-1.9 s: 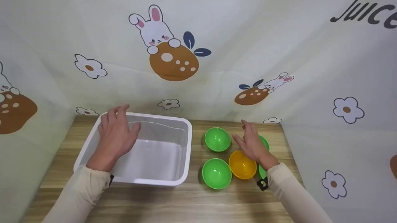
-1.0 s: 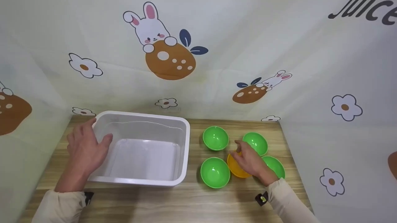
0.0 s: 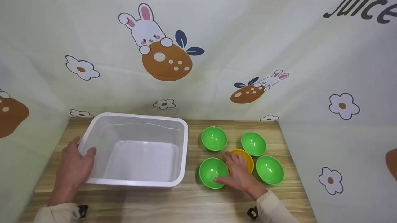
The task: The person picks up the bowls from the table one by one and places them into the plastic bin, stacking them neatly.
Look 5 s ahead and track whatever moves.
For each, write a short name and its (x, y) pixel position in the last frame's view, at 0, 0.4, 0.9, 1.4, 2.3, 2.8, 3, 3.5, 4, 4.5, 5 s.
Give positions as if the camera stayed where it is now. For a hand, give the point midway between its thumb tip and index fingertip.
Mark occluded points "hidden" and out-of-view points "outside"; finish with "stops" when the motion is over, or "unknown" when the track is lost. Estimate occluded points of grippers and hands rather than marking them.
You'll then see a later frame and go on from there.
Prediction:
white plastic bin: (133, 150) (134, 150) (133, 150) (134, 150) (139, 149) (145, 150) (147, 150) (151, 150) (154, 150) (159, 151) (162, 151)
green plastic bowl: (213, 173) (213, 173) (212, 173) (212, 173) (219, 161) (226, 148) (230, 144) (226, 136) (216, 134) (205, 129) (188, 127)
left hand: (81, 143) (80, 144) (78, 145) (75, 144) (81, 144) (88, 146) (90, 145) (94, 144) (97, 146) (102, 147) (104, 147)
right hand: (215, 168) (211, 175) (209, 176) (209, 175) (216, 164) (222, 151) (226, 146) (222, 139) (212, 136) (201, 132) (185, 131)

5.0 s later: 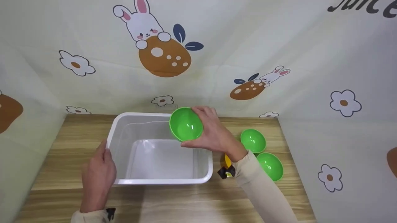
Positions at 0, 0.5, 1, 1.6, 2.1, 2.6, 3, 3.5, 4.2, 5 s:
white plastic bin: (160, 149) (164, 150) (165, 150) (160, 151) (156, 151) (153, 151) (152, 149) (152, 149) (153, 149) (149, 146)
green plastic bowl: (187, 125) (180, 121) (164, 124) (150, 130) (140, 137) (135, 145) (138, 148) (139, 149) (138, 148) (137, 135)
left hand: (101, 145) (107, 145) (108, 145) (103, 146) (96, 149) (92, 148) (92, 146) (92, 146) (93, 145) (90, 143)
right hand: (183, 128) (175, 126) (160, 128) (148, 135) (138, 144) (133, 152) (137, 155) (140, 156) (137, 153) (134, 134)

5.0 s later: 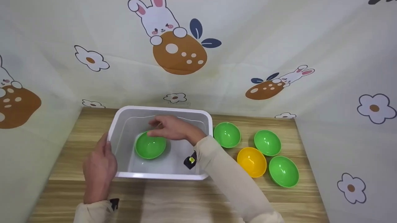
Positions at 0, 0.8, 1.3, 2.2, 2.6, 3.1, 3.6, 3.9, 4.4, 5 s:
white plastic bin: (161, 143) (157, 138) (156, 135) (156, 131) stops
green plastic bowl: (227, 135) (227, 135) (227, 135) (226, 134) (226, 134) (226, 134) (225, 134) (225, 133) (227, 128) (229, 123)
left hand: (103, 138) (100, 133) (100, 132) (101, 128) stops
right hand: (146, 131) (207, 101) (224, 111) (224, 132) (224, 135) (224, 136) (223, 135) (223, 135) (225, 131) (228, 124)

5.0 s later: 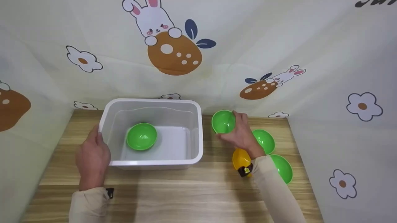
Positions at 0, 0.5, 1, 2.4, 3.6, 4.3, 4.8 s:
white plastic bin: (151, 133) (151, 133) (153, 132) (166, 135) stops
green plastic bowl: (224, 123) (222, 117) (217, 115) (174, 112) (147, 134) (151, 137) (152, 138)
left hand: (94, 130) (94, 130) (95, 130) (109, 132) stops
right hand: (223, 124) (220, 119) (213, 117) (172, 113) (145, 135) (149, 138) (150, 141)

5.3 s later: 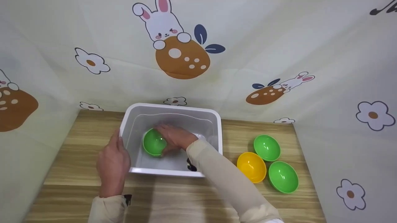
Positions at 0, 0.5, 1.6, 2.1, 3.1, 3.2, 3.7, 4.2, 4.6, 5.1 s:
right hand: (155, 143) (155, 132) (179, 103) (214, 109) (242, 149) (242, 152) (242, 162) stops

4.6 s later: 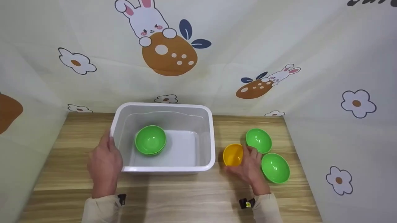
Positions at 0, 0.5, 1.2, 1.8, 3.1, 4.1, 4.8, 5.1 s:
yellow plastic bowl: (235, 156) (235, 157) (240, 148) (245, 129) (202, 109) (161, 112) (142, 124) (141, 125)
right hand: (233, 156) (232, 156) (237, 149) (242, 130) (202, 110) (163, 119) (141, 131) (140, 134)

